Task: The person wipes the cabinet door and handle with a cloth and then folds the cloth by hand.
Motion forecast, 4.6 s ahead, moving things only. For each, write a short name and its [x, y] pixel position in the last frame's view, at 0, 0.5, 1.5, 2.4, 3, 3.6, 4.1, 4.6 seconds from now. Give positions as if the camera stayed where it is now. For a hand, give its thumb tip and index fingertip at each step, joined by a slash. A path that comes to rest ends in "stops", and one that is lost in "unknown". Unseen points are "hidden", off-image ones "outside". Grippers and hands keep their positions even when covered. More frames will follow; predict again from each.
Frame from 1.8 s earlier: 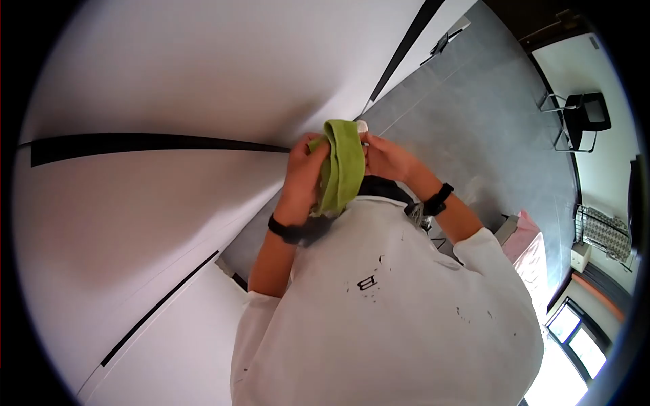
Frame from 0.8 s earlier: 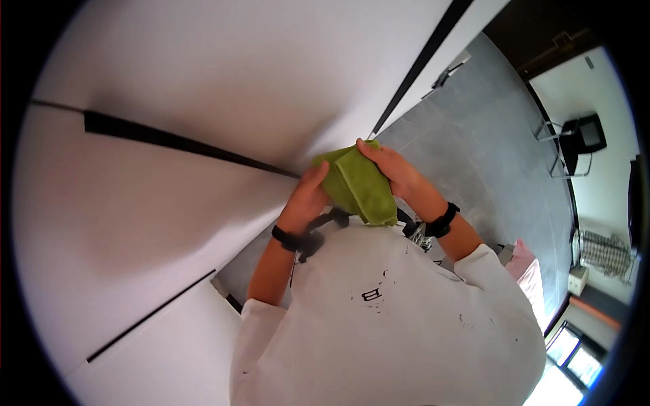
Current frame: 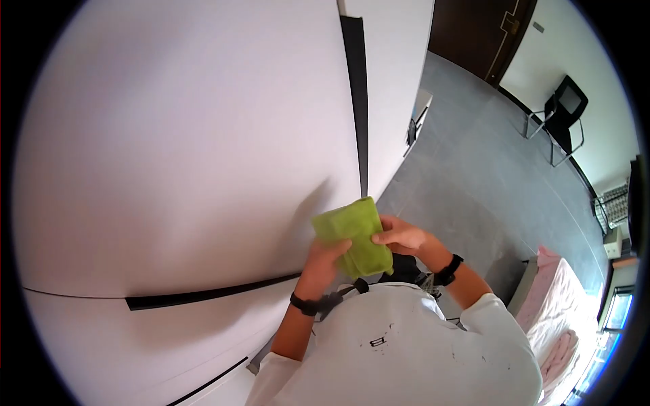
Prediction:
green cloth: [355, 234] [427, 171] [451, 135] [425, 120] [419, 124] [403, 114] [369, 74] [357, 64]
left hand: [345, 239]/[344, 219] [406, 177]/[385, 142] [444, 156]/[429, 137] [427, 135]/[382, 108] [400, 148]/[397, 129] [412, 146]/[383, 104] [359, 119]/[337, 95] [358, 99]/[321, 73]
right hand: [373, 234]/[357, 222] [430, 161]/[428, 148] [434, 110]/[440, 115] [447, 127]/[434, 87] [442, 119]/[430, 93] [425, 110]/[407, 90] [393, 66]/[371, 42] [372, 38]/[366, 20]

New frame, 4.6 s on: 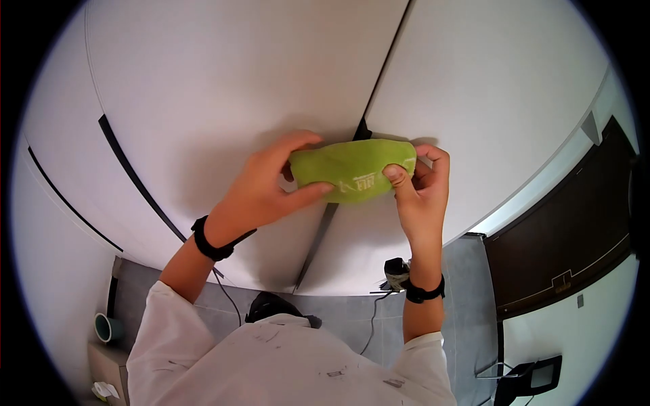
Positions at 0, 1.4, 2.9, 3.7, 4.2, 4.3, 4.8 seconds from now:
green cloth: [352, 168] [345, 172] [339, 177] [327, 172] [333, 178] [331, 177] [329, 171]
left hand: [320, 190]/[315, 146] [316, 192]/[312, 156] [319, 198]/[305, 161] [293, 192]/[283, 157] [300, 189]/[291, 159] [299, 186]/[292, 156] [307, 176]/[296, 144]
right hand: [390, 164]/[409, 148] [388, 166]/[399, 146] [381, 165]/[392, 169] [376, 174]/[380, 165] [369, 189]/[379, 189] [366, 187]/[377, 187] [371, 168]/[382, 150]

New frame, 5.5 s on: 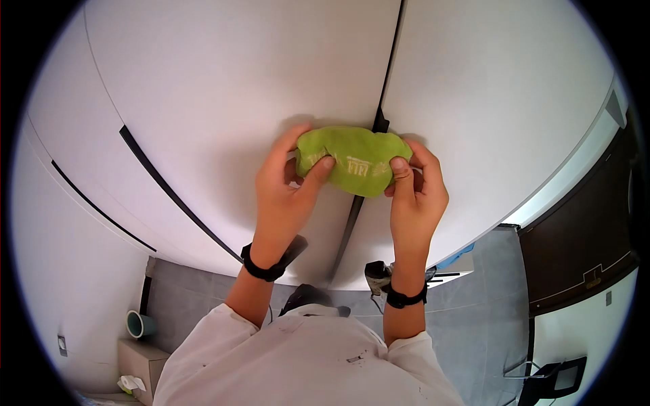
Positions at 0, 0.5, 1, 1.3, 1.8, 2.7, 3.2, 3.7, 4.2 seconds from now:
green cloth: [352, 159] [357, 168] [364, 192] [365, 192] [369, 223] [360, 225] [368, 233] [365, 237] [375, 208]
left hand: [327, 160]/[312, 130] [317, 163]/[310, 134] [332, 220]/[333, 152] [339, 226]/[351, 160] [345, 217]/[337, 186] [345, 239]/[353, 206] [353, 240]/[367, 209] [327, 247]/[354, 208] [330, 235]/[347, 205]
right hand: [397, 161]/[403, 148] [380, 212]/[403, 153] [396, 215]/[397, 177] [394, 214]/[397, 183] [388, 255]/[412, 175] [389, 227]/[396, 198] [392, 242]/[377, 198] [397, 251]/[392, 221] [407, 239]/[403, 217]

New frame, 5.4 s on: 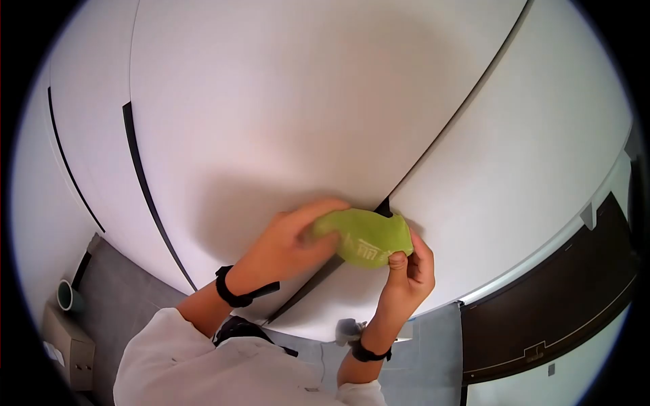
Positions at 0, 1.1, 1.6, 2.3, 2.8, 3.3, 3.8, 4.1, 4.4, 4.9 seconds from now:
green cloth: [366, 235] [346, 246] [339, 239] [345, 242] [341, 244] [342, 238] [347, 236] [345, 240] [345, 237] [338, 243]
left hand: [329, 239]/[340, 208] [310, 248]/[310, 216] [296, 238]/[292, 202] [309, 231]/[308, 208] [312, 240]/[309, 220] [315, 240]/[309, 212] [321, 250]/[310, 216] [311, 243]/[307, 217] [308, 235]/[310, 208] [308, 261]/[308, 216]
right hand: [392, 247]/[407, 227] [384, 254]/[402, 240] [378, 249]/[393, 237] [383, 262]/[392, 256] [384, 254]/[393, 240] [356, 255]/[384, 235] [374, 240]/[395, 224] [363, 252]/[392, 226] [355, 261]/[388, 231] [352, 267]/[383, 239]

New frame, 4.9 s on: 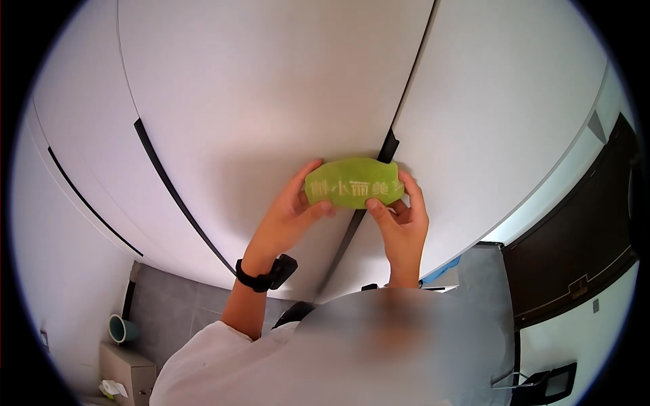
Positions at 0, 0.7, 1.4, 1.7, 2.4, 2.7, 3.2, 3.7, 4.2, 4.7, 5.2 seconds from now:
green cloth: [353, 183] [354, 194] [367, 180] [352, 195] [372, 185] [391, 212] [384, 183] [377, 189] [368, 186] [374, 182] [374, 186]
left hand: [329, 203]/[321, 165] [325, 222]/[320, 188] [349, 209]/[319, 169] [322, 206]/[316, 189] [355, 210]/[348, 184] [385, 234]/[383, 196] [375, 204]/[356, 183] [365, 210]/[352, 185] [364, 198]/[347, 173] [360, 197]/[350, 165] [345, 183]/[342, 170]
right hand: [372, 202]/[395, 170] [375, 206]/[396, 174] [389, 177]/[402, 160] [380, 199]/[396, 180] [403, 187]/[414, 167] [414, 220]/[427, 206] [411, 178]/[419, 162] [402, 197]/[416, 174] [393, 185]/[404, 168] [393, 193]/[414, 178] [378, 219]/[419, 157]

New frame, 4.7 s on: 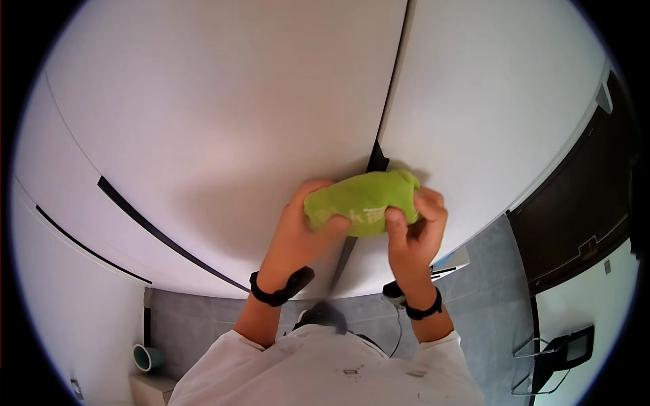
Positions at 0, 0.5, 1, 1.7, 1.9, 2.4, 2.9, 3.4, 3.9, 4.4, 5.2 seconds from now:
green cloth: [363, 203] [363, 212] [368, 242] [362, 271] [364, 266] [351, 261] [358, 224] [364, 208] [366, 200] [358, 200] [346, 193]
left hand: [348, 223]/[332, 185] [327, 214]/[323, 192] [319, 257]/[330, 220] [361, 272]/[360, 242] [357, 269]/[354, 239] [353, 259]/[352, 229] [356, 237]/[365, 229] [365, 215]/[369, 203] [373, 219]/[365, 202] [381, 219]/[362, 170] [355, 207]/[355, 191]
right hand: [386, 212]/[409, 192] [371, 251]/[413, 171] [374, 277]/[396, 208] [372, 298]/[378, 236] [378, 288]/[375, 239] [373, 290]/[370, 258] [377, 243]/[386, 219] [395, 218]/[393, 189] [395, 230]/[404, 202] [401, 209]/[398, 180] [368, 197]/[388, 176]

